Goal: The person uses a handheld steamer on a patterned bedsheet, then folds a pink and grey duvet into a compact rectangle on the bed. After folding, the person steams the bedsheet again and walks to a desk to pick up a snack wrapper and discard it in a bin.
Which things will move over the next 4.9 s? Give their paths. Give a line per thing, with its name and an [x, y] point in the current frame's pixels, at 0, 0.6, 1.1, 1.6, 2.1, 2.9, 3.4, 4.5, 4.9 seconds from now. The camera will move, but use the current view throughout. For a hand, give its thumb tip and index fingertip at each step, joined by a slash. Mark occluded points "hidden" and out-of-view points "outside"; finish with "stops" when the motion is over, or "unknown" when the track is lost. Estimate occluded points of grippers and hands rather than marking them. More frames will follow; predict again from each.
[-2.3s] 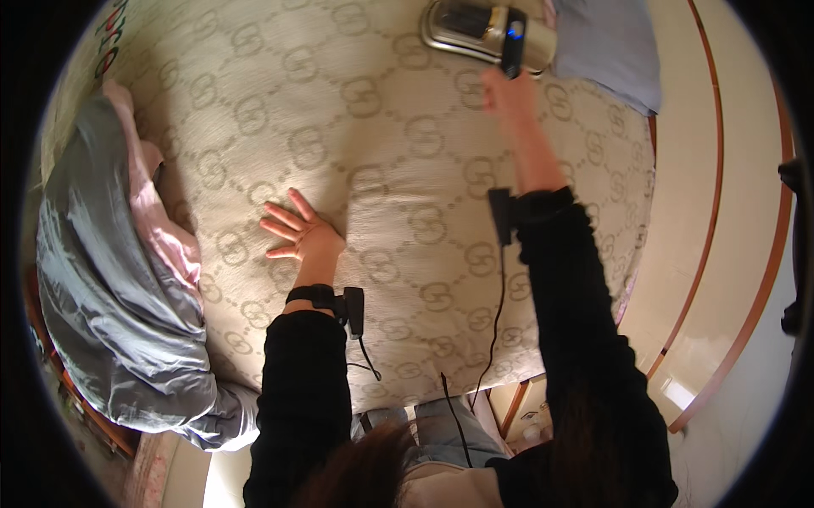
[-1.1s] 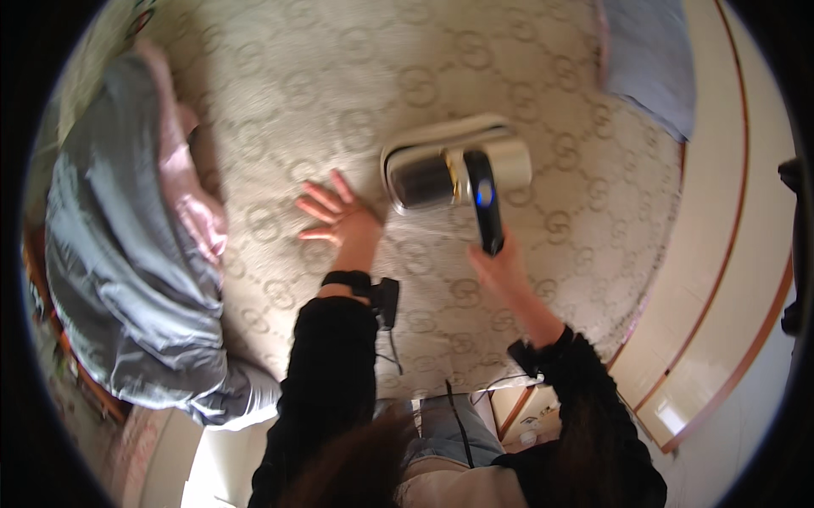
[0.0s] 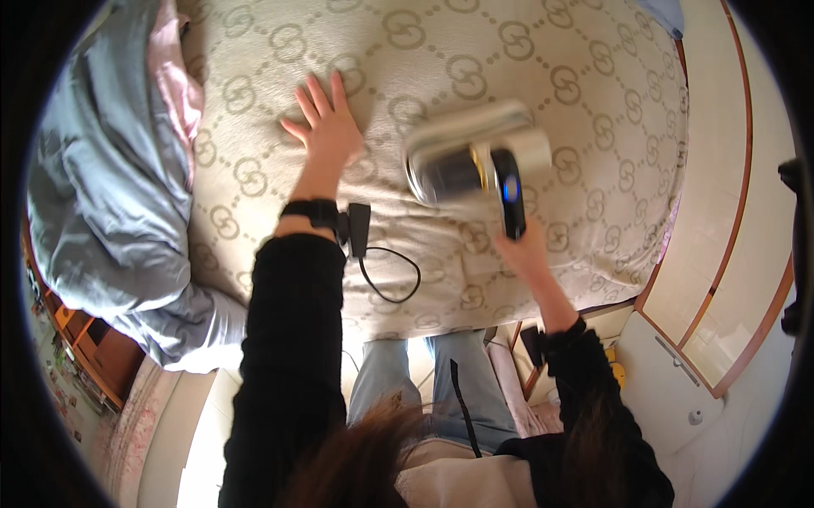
silver handheld steamer with black handle: [477, 156] [379, 158] [542, 271] [611, 240] [621, 295] [665, 277] [664, 269] [652, 309] [644, 329]
left hand: [340, 126]/[330, 74] [359, 286]/[328, 257] [394, 284]/[366, 252] [474, 272]/[455, 243] [516, 260]/[502, 248] [517, 246]/[505, 247] [521, 245]/[509, 246] [197, 435]/[185, 417] [199, 429]/[192, 412]
right hand: [499, 237]/[506, 230] [399, 191]/[409, 170] [543, 310]/[551, 297] [582, 275]/[587, 268] [587, 297]/[572, 308] [655, 293]/[636, 285] [644, 267]/[636, 267] [300, 488]/[289, 470] [228, 375]/[227, 339]

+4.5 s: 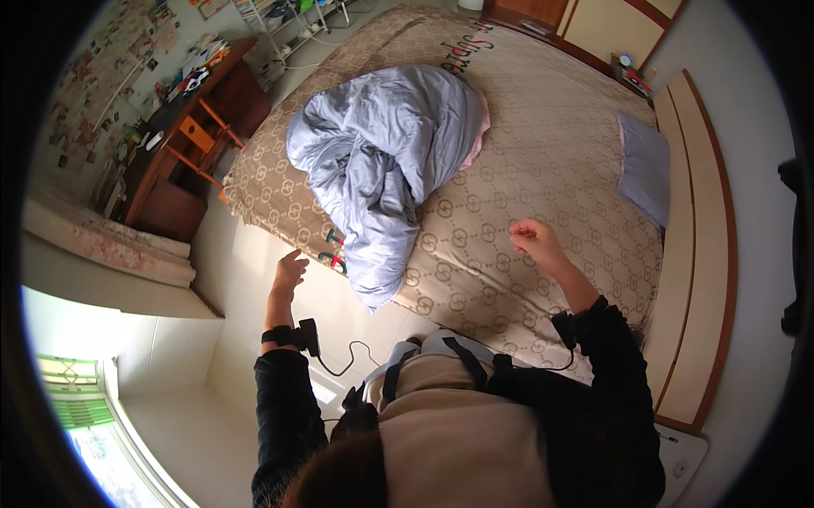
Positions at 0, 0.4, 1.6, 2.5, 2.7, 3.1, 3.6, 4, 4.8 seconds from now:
pink and grey duvet: [382, 152] [382, 152] [418, 182] [419, 198] [428, 208] [440, 197] [499, 190] [479, 211] [456, 186]
left hand: [307, 261]/[301, 250] [294, 268]/[292, 261] [357, 201]/[319, 195] [468, 289]/[477, 281] [346, 240]/[336, 216] [441, 280]/[440, 273] [383, 252]/[378, 229] [370, 258]/[366, 246] [275, 223]/[275, 219]
right hand: [513, 237]/[512, 232] [436, 236]/[442, 230] [489, 283]/[489, 278] [468, 246]/[481, 205] [486, 279]/[504, 259] [431, 246]/[450, 249] [635, 146]/[649, 148] [601, 198]/[607, 191] [347, 160]/[355, 158]

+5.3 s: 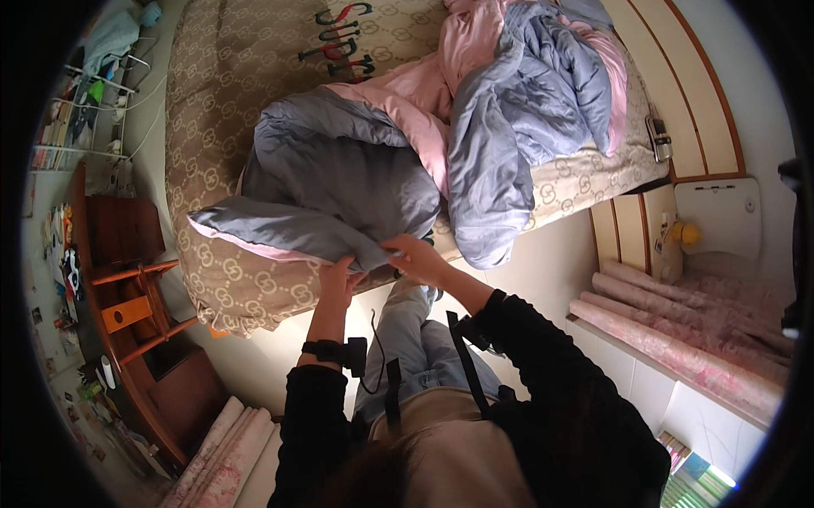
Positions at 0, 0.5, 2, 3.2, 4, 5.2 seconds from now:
pink and grey duvet: [439, 140] [423, 159] [364, 111] [375, 53] [315, 23] [398, 112]
left hand: [352, 254]/[343, 245] [330, 293]/[332, 280] [228, 270]/[245, 238] [209, 11]/[215, 3] [183, 184]/[185, 156] [439, 171]/[437, 159]
right hand: [394, 261]/[391, 243] [488, 213]/[495, 214] [303, 240]/[302, 241] [343, 162]/[353, 153] [238, 152]/[243, 153] [495, 285]/[489, 280]

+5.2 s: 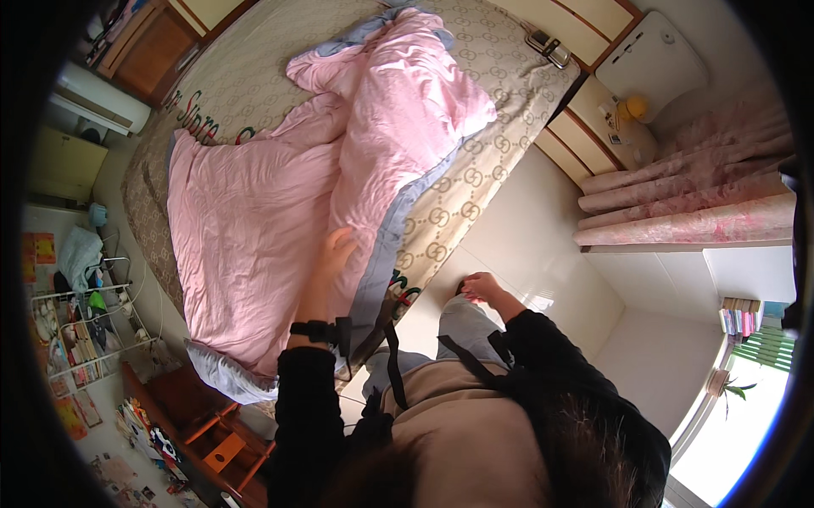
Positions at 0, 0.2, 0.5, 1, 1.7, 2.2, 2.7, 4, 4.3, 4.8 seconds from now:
pink and grey duvet: [331, 184] [331, 184] [331, 184] [331, 184] [398, 133] [398, 133] [387, 136] [390, 180] [380, 156] [391, 16]
left hand: [355, 239]/[352, 229] [421, 196]/[415, 200] [463, 166]/[453, 164] [461, 125]/[462, 101] [503, 217]/[496, 225] [487, 210]/[485, 218] [474, 166]/[465, 176] [521, 194]/[505, 208] [516, 188]/[502, 197] [497, 39]/[485, 30]
right hand: [466, 283]/[461, 281] [537, 239]/[532, 239] [529, 192]/[522, 192] [543, 128]/[538, 130] [459, 70]/[470, 81] [425, 20]/[433, 27] [528, 114]/[525, 120] [445, 143]/[434, 143] [446, 85]/[432, 88] outside

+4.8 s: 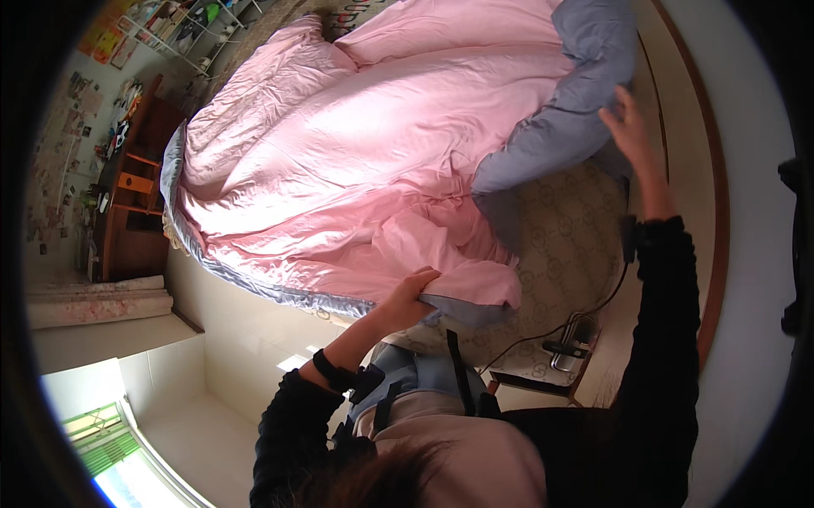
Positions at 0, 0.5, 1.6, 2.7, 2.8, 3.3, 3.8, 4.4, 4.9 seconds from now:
pink and grey duvet: [388, 159] [398, 185] [333, 370] [323, 326] [321, 334] [317, 355] [313, 353] [327, 352] [300, 388]
left hand: [437, 304]/[448, 284] [449, 313]/[463, 291] [172, 304]/[182, 293] [308, 355]/[317, 342] [305, 357]/[308, 352] [300, 383]/[300, 384] [268, 330]/[273, 324] [215, 336]/[222, 327] [131, 299]/[139, 286]
right hand: [599, 116]/[611, 98] [464, 347]/[476, 296] [637, 507]/[652, 503] [681, 493]/[688, 494] [678, 497]/[684, 498] [653, 496]/[662, 497] outside [543, 501]/[544, 496] outside

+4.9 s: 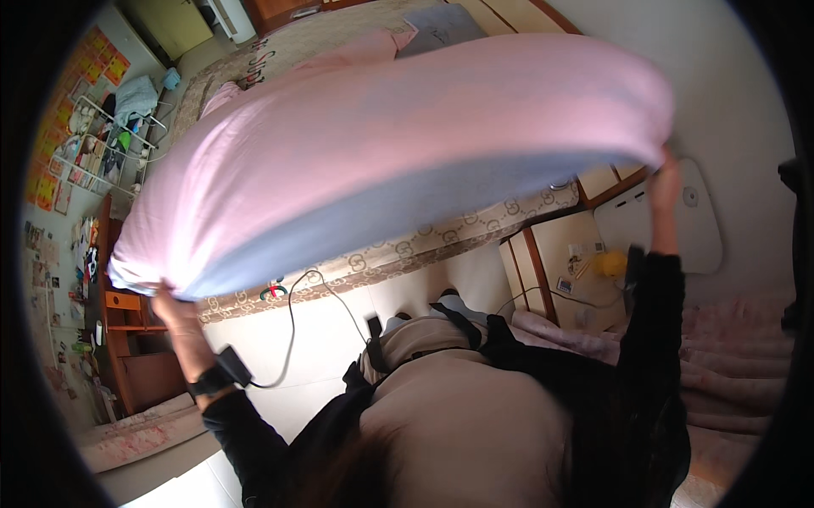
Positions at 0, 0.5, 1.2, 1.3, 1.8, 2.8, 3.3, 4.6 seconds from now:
pink and grey duvet: [382, 152] [372, 193] [384, 32] outside [393, 60] [285, 127] [287, 149] [191, 209]
left hand: [166, 277]/[172, 270] [267, 335]/[279, 331] [141, 142]/[148, 136] [97, 119]/[108, 109] [274, 185]/[272, 190] [291, 220]/[299, 228] [258, 233]/[258, 228] [168, 277]/[183, 277]
right hand: [659, 171]/[657, 150] [613, 260]/[609, 254] outside outside [615, 111]/[610, 99] [366, 156]/[356, 152] [487, 163]/[482, 161] [180, 316]/[179, 308]

